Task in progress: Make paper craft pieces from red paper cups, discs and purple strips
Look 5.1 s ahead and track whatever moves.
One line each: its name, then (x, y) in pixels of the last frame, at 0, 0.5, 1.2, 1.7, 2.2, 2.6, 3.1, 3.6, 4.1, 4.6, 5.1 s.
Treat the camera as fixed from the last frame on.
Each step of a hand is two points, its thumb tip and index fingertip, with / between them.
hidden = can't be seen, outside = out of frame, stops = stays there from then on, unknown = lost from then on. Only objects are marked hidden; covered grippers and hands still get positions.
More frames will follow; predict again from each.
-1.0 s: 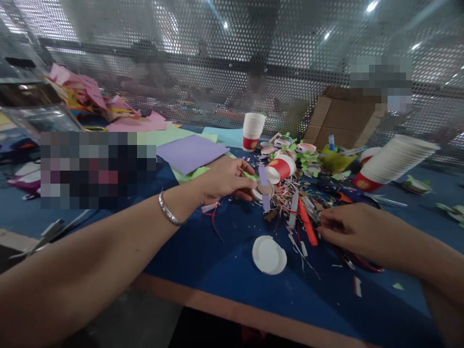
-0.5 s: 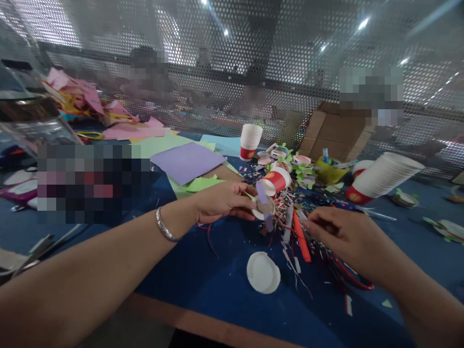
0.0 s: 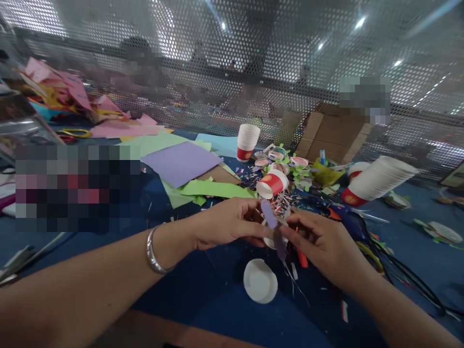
cup base with brown disc and purple strip: (275, 232) (272, 225) (241, 166) (242, 182) (247, 186) (249, 189) (251, 195) (265, 213) (265, 216) stops
white paper cup base: (260, 281) (260, 281) (260, 281) (260, 281) (263, 271) (260, 249) (266, 245) (279, 224) stops
left hand: (281, 236)/(278, 229) (278, 227)/(277, 218) (243, 166)/(239, 164) (245, 183)/(244, 177) (250, 189)/(250, 182) (252, 191)/(251, 183) (254, 197)/(252, 186) (271, 231)/(275, 209) (277, 238)/(273, 211) (279, 237)/(279, 207) (279, 236)/(281, 209)
right hand: (281, 227)/(282, 233) (285, 225)/(283, 227) (305, 221)/(300, 220) (279, 276)/(275, 269) (275, 273)/(279, 284) (269, 251)/(267, 237) (267, 256)/(268, 230) (280, 236)/(283, 209) (283, 236)/(284, 209) (285, 238)/(285, 210) (283, 239)/(284, 213)

